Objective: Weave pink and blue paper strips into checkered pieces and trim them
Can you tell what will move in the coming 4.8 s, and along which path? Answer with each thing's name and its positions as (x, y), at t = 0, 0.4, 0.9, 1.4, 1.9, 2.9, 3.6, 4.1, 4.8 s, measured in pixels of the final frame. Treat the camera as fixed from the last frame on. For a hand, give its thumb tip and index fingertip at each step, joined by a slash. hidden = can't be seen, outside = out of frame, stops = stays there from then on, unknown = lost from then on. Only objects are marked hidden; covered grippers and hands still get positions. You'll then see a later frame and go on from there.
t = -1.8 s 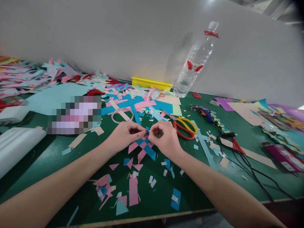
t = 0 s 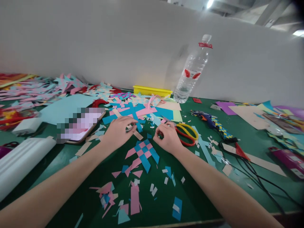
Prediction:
left hand: (137, 125)/(138, 124) (125, 104)/(127, 101) (128, 102)/(128, 98) (127, 93)/(126, 95) (143, 113)/(144, 111) (144, 138)/(144, 131) (144, 141)/(145, 131) (144, 146)/(143, 144) (145, 147)/(144, 148)
right hand: (157, 134)/(158, 136) (157, 133)/(158, 136) (156, 133)/(157, 135) (156, 133)/(157, 135) (157, 129)/(160, 134) (160, 127)/(155, 126) (147, 142)/(145, 142) (149, 138)/(149, 141) (148, 140)/(147, 143)

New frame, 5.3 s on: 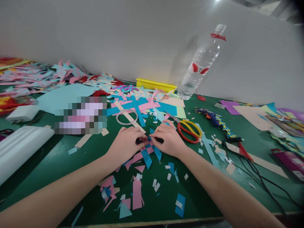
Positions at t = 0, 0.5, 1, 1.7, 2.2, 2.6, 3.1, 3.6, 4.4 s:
pink and blue woven paper piece: (147, 147) (147, 147) (147, 147) (147, 148) (146, 146) (146, 146) (146, 146) (146, 147) (143, 133)
thin white tape roll: (127, 117) (127, 117) (127, 117) (127, 117) (127, 117) (127, 118) (118, 114) stops
left hand: (148, 141)/(147, 142) (147, 142)/(147, 143) (148, 142)/(147, 143) (148, 142)/(145, 144) (135, 124)/(139, 119) (121, 124)/(127, 117) (122, 119)/(127, 115) (149, 156)/(149, 137) (141, 128)/(142, 122)
right hand: (153, 138)/(150, 139) (153, 133)/(153, 139) (152, 137)/(152, 140) (151, 136)/(153, 140) (157, 129)/(156, 131) (156, 129)/(156, 133) (157, 130)/(157, 133) (157, 130)/(157, 133) (164, 124)/(163, 127)

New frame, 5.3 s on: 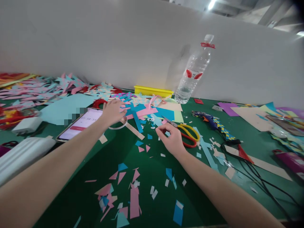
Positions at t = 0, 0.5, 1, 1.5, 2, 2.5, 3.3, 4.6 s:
narrow blue paper strip: (136, 118) (143, 128) (146, 148) (142, 145) (138, 144) stops
wide blue paper strip: (130, 111) (130, 111) (130, 111) (130, 111) (129, 111) (129, 111) (140, 99) (168, 138)
left hand: (127, 110)/(126, 103) (146, 139)/(146, 132) (150, 154)/(146, 154) (132, 147)/(148, 145) (128, 114)/(129, 110) (130, 115)/(130, 110) (142, 106)/(138, 97) unknown
right hand: (158, 130)/(157, 132) (157, 130)/(157, 133) (159, 129)/(158, 132) (159, 130)/(158, 132) (159, 130)/(157, 132) (159, 130)/(157, 132) (156, 132)/(157, 122) (166, 130)/(168, 140)

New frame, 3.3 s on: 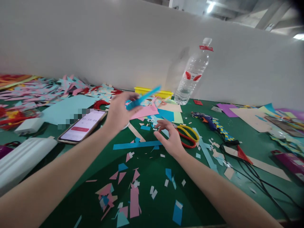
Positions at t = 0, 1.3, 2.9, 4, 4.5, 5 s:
wide blue paper strip: (140, 101) (167, 138) (174, 162) (174, 157) (173, 157) (171, 153)
beige paper strip: (133, 130) hidden (151, 95) hidden hidden hidden
right hand: (156, 132)/(157, 123) (166, 130)/(168, 140) (159, 149)/(159, 157) (158, 148)/(156, 155) (156, 148)/(158, 153) (161, 134)/(162, 139)

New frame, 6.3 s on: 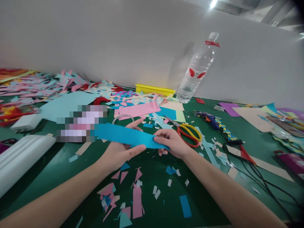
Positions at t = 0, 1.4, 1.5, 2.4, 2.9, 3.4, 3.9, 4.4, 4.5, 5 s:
wide blue paper strip: (129, 136) (126, 129) (125, 129) (117, 131) (119, 125) (144, 122) (173, 133) (177, 139) (177, 139) (179, 137)
left hand: (144, 145)/(142, 123) (136, 131)/(135, 124) (136, 132)/(134, 123) (139, 133)/(136, 122) (143, 137)/(143, 135) (147, 145)/(145, 148) (148, 146)/(147, 146) (150, 149)/(145, 152) (150, 150)/(148, 150) (147, 145)/(147, 152)
right hand: (154, 138)/(153, 140) (155, 136)/(151, 137) (154, 136)/(151, 136) (154, 135)/(153, 130) (149, 144)/(148, 136) (143, 153)/(150, 157) (149, 142)/(149, 141) (150, 144)/(149, 143) (151, 141)/(150, 141) (149, 139)/(149, 142)

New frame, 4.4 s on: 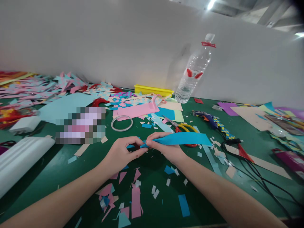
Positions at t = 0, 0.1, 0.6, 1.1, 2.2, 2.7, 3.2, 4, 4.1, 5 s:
wide blue paper strip: (175, 138) (175, 138) (177, 136) (175, 135) (160, 134) (171, 133) (164, 127) (149, 140) (147, 143) (148, 143)
left hand: (148, 149)/(144, 151) (148, 150)/(146, 150) (146, 145)/(145, 152) (146, 144)/(144, 152) (144, 140)/(140, 152) (146, 142)/(143, 153) (144, 140)/(140, 151) (147, 145)/(148, 151) (148, 145)/(147, 153) (148, 147)/(145, 155)
right hand: (148, 143)/(147, 143) (149, 141)/(148, 141) (147, 139)/(147, 141) (148, 138)/(148, 140) (152, 134)/(153, 139) (147, 139)/(151, 144) (158, 128)/(157, 131) (151, 137)/(151, 139) (150, 138)/(150, 138) (153, 133)/(151, 136)

